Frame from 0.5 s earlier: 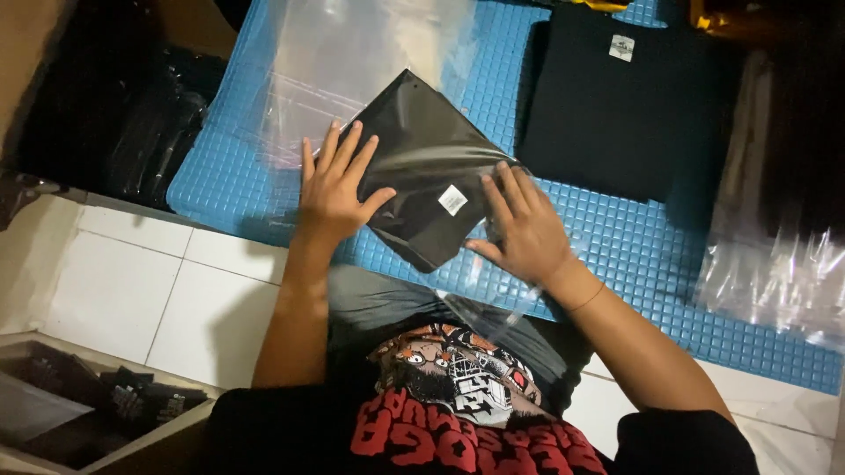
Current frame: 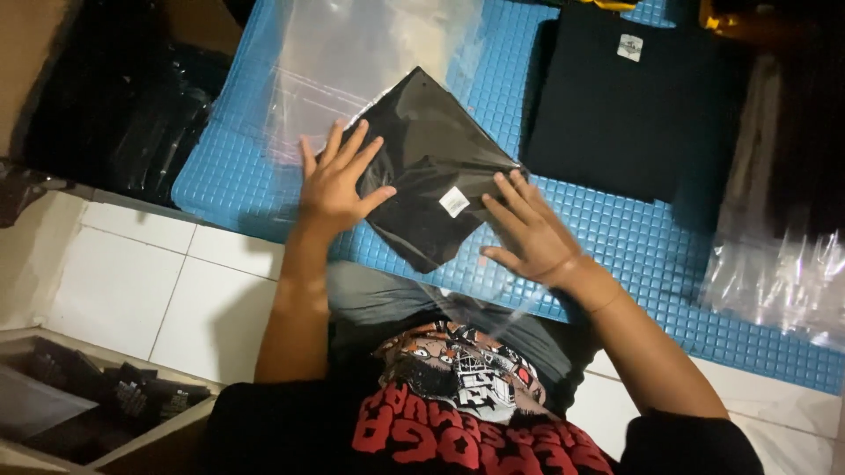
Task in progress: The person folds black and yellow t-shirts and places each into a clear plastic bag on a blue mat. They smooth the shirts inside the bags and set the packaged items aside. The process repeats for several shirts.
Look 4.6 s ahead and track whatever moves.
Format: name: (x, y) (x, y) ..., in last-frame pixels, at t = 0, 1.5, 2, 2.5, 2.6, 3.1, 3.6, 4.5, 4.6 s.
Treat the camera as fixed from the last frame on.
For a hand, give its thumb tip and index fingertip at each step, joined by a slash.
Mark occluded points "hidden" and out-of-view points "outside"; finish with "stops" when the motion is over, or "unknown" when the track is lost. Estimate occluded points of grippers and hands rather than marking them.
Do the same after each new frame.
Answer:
black t-shirt in clear bag: (422, 172) (688, 181) outside outside stops
folded black t-shirt: (615, 106) (615, 106) (615, 106) (615, 106) (615, 106) (609, 109) (564, 165) (481, 233) (478, 218)
left hand: (393, 192)/(378, 140) (590, 225)/(574, 179) outside (547, 191)/(569, 144) (542, 164)/(558, 151) (536, 143)/(553, 141) (462, 157)/(524, 175) (438, 220)/(455, 204) (457, 197)/(470, 177)
right hand: (483, 252)/(480, 199) (770, 247)/(824, 228) unknown

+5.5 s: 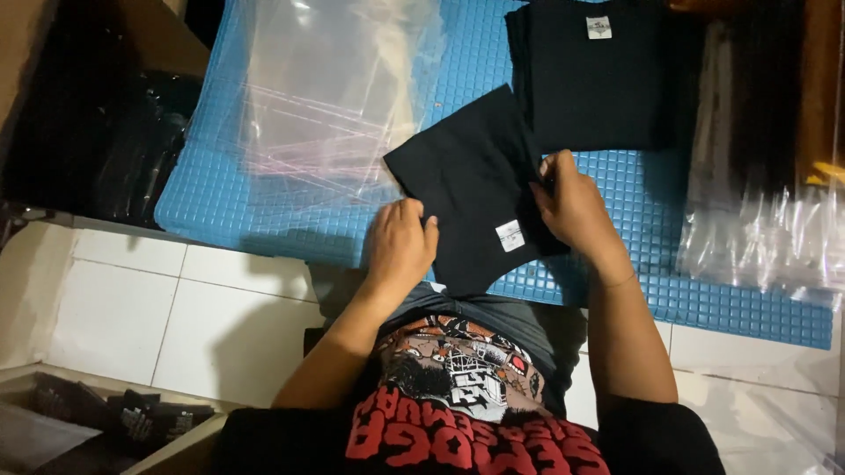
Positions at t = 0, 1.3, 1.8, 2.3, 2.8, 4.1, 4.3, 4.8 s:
folded black t-shirt: (475, 189) (530, 93) (551, 68) (540, 75) (532, 122) (480, 147) (473, 149) (481, 135)
clear plastic bag: (337, 86) (340, 89) (342, 75) (349, 80) (346, 71) (366, 73) (367, 72) (376, 59)
left hand: (433, 222)/(420, 216) (335, 105)/(333, 108) (355, 161)/(363, 150) (401, 188)/(376, 171) (395, 184)/(377, 160) (417, 145)/(427, 136) (407, 137)/(419, 131) (437, 151)/(444, 140)
right hand: (528, 188)/(542, 171) (555, 141)/(556, 129) (570, 136)/(572, 120) (563, 142)/(562, 128) (560, 176)/(569, 171) (523, 187)/(519, 173) (521, 189)/(516, 178) (519, 182)/(515, 170)

